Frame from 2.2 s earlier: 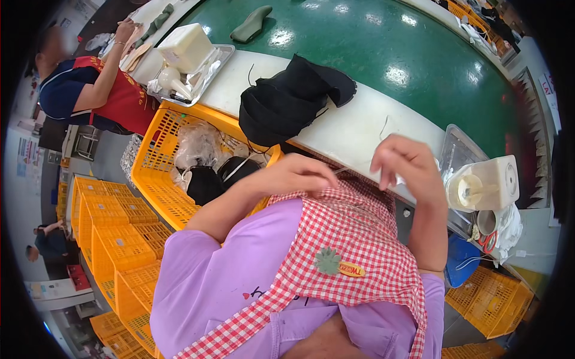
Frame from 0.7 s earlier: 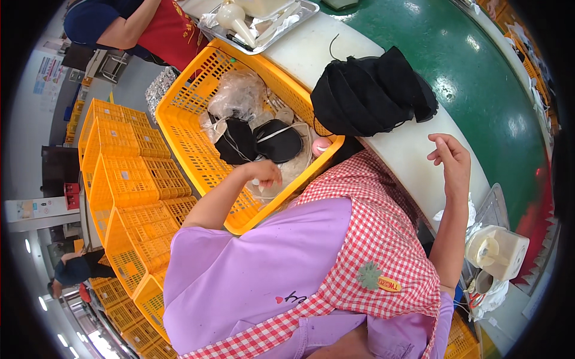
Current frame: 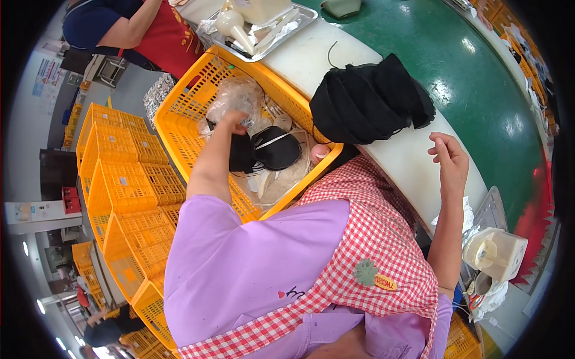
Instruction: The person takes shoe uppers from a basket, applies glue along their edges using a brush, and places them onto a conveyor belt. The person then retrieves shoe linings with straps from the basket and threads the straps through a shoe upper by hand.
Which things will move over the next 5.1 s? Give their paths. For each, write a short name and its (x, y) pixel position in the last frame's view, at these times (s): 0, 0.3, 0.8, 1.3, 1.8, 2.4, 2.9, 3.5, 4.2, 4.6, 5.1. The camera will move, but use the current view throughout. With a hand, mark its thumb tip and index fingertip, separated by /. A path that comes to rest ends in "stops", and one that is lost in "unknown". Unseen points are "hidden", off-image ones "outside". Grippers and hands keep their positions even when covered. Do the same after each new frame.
black shoe upper: (402, 93) (402, 93) (405, 94) (491, 120) (472, 178) (461, 208) (459, 213) (446, 213) (460, 228) (466, 229) (470, 220)
wooden-handled glue brush: hidden hidden hidden hidden (497, 259) (497, 259) (497, 259) (497, 259) (489, 267) (487, 271) (484, 271)
left hand: (247, 114)/(243, 114) (260, 143)/(263, 134) (261, 83)/(261, 75) (357, 121)/(381, 116) (474, 163)/(476, 145) (455, 197)/(467, 168) (470, 182)/(477, 149) (456, 208)/(461, 198) (466, 231)/(476, 216) (471, 233)/(484, 225) (479, 220)/(485, 211)
right hand: (439, 138)/(432, 135) (437, 125)/(439, 110) (398, 126)/(403, 117) (492, 162)/(494, 165) (455, 224)/(466, 215) (480, 235)/(488, 215) (477, 243)/(488, 222) (505, 262)/(512, 263) (487, 261)/(487, 259) (485, 264)/(484, 260) (482, 265)/(483, 261)

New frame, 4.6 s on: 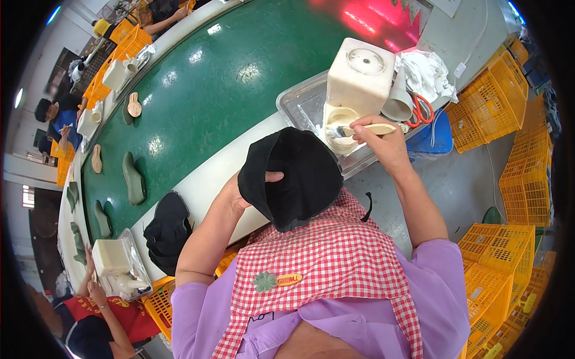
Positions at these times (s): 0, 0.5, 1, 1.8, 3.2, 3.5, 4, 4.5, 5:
black shoe upper: (290, 178) (285, 166) (287, 159) (283, 144) (278, 128) (270, 134) (272, 147) (277, 136) (277, 145)
wooden-handled glue brush: (364, 130) (362, 137) (365, 121) (375, 120) (338, 164) (346, 146) (349, 145) (338, 149) (334, 172)
left hand: (287, 181)/(295, 144) (277, 166)/(280, 140) (271, 154)/(273, 135) (269, 146)/(268, 125) (274, 150)/(264, 124) (265, 148)/(263, 127) (260, 143)/(261, 128) (268, 136)/(262, 116) (274, 144)/(268, 119)
right hand: (356, 129)/(353, 128) (356, 136)/(353, 133) (360, 122)/(356, 117) (375, 117)/(368, 111) (323, 159)/(328, 155) (337, 147)/(338, 141) (340, 144)/(336, 140) (330, 150)/(329, 144) (325, 176)/(319, 173)

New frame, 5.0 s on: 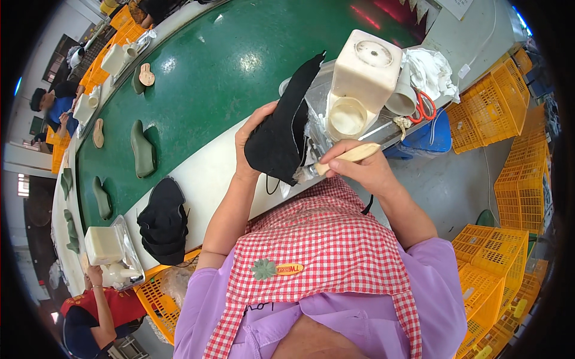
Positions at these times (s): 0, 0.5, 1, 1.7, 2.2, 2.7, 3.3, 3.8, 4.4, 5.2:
black shoe upper: (281, 130) (270, 135) (257, 130) (283, 148) (279, 155) (265, 157) (259, 163) (256, 167) (233, 156) (233, 158)
wooden-handled glue brush: (340, 160) (342, 137) (332, 151) (309, 111) (310, 106) (305, 106) (299, 106) (297, 107) (341, 120) (331, 137)
left hand: (278, 130)/(274, 104) (267, 132)/(261, 107) (254, 123)/(247, 99) (253, 155)/(265, 142) (264, 163)/(268, 144) (255, 168)/(255, 136) (245, 174)/(253, 139) (241, 173)/(251, 139) (217, 163)/(222, 138) (219, 163)/(224, 143)
right hand: (330, 163)/(324, 160) (335, 139)/(330, 133) (345, 137)/(330, 141) (308, 120)/(298, 109) (308, 117)/(298, 107) (299, 113)/(293, 107) (296, 110)/(288, 105) (292, 110)/(283, 104) (341, 121)/(333, 115) (325, 138)/(319, 131)

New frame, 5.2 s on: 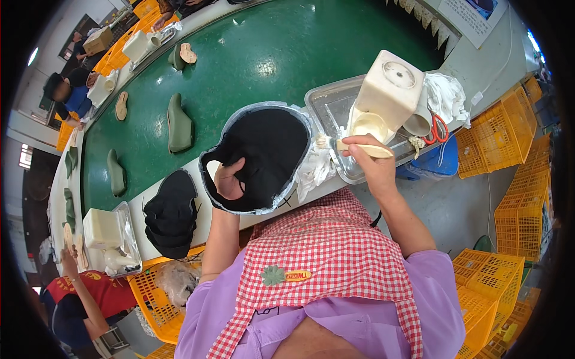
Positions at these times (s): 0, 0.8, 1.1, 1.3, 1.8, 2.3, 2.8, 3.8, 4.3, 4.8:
black shoe upper: (257, 157) (260, 161) (234, 144) (196, 138) (128, 144) (143, 132) stops
black shoe upper: (172, 200) (172, 200) (172, 200) (172, 200) (172, 200) (170, 210) (198, 188) (285, 191) (305, 191) (298, 185)
wooden-handled glue brush: (355, 147) (328, 160) (333, 157) (342, 155) (340, 157) (332, 152) (320, 128) (338, 140) (351, 138) (388, 134)
left hand: (242, 160)/(248, 141) (247, 163)/(248, 139) (218, 157)/(215, 138) (170, 140)/(177, 129) (128, 169)/(138, 173) (159, 203)/(149, 209) (168, 156)/(166, 169) (259, 179)/(271, 166) (289, 178)/(296, 156) (291, 182)/(301, 157)
right hand: (350, 147)/(344, 141) (326, 162)/(324, 153) (331, 160)/(327, 151) (340, 160)/(337, 149) (337, 160)/(333, 151) (331, 155)/(325, 145) (316, 144)/(308, 129) (331, 163)/(330, 151) (345, 160)/(343, 149) (384, 131)/(381, 128)

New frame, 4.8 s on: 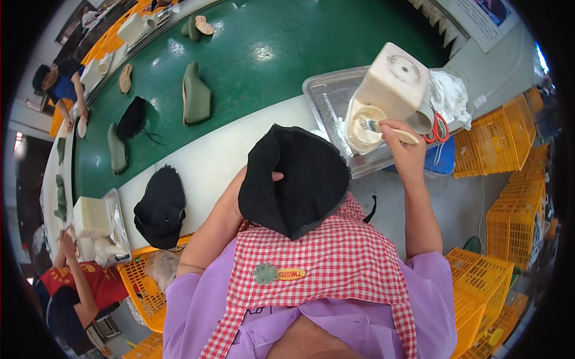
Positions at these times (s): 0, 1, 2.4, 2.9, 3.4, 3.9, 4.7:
black shoe upper: (293, 180) (311, 163) (308, 143) (304, 135) (293, 113) (292, 112) (288, 127)
wooden-handled glue brush: (390, 131) (379, 137) (383, 131) (381, 135) (366, 149) (353, 154) (352, 147)
left hand: (286, 175)/(296, 149) (295, 134)/(304, 134) (282, 142)/(286, 123) (283, 139)/(284, 117) (271, 125)/(260, 99) (294, 152)/(288, 117) (277, 141)/(275, 125)
right hand: (386, 127)/(383, 123) (373, 139)/(372, 131) (378, 130)/(376, 124) (375, 134)/(373, 127) (359, 148)/(355, 143) (339, 142)/(347, 138) (347, 148)/(345, 138)

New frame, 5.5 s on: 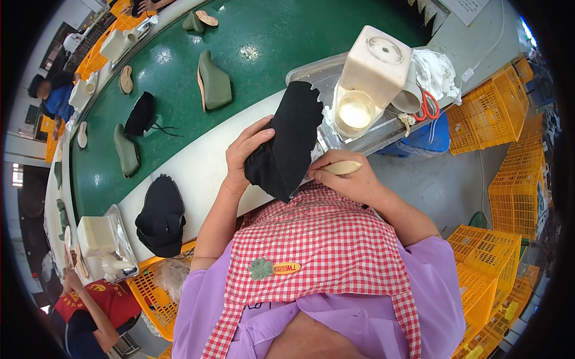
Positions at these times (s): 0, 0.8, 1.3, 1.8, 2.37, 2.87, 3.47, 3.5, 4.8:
black shoe upper: (286, 142) (265, 144) (234, 122) (256, 153) (281, 161) (281, 164) (275, 159) (273, 159) (249, 154)
wooden-handled glue brush: (334, 169) (332, 160) (364, 129) (365, 120) (348, 128) (319, 121) (316, 113) (317, 112) (331, 110)
left hand: (274, 150)/(273, 131) (258, 151)/(256, 132) (211, 130)/(211, 114) (245, 138)/(252, 122) (261, 139)/(278, 135) (273, 145)/(282, 139) (268, 140)/(274, 130) (267, 138)/(273, 127) (247, 125)/(262, 119)
right hand: (317, 173)/(314, 170) (320, 163)/(315, 161) (355, 128)/(350, 124) (362, 122)/(359, 116) (344, 132)/(338, 123) (313, 128)/(307, 120) (314, 122)/(305, 113) (315, 121)/(307, 112) (322, 117)/(318, 112)

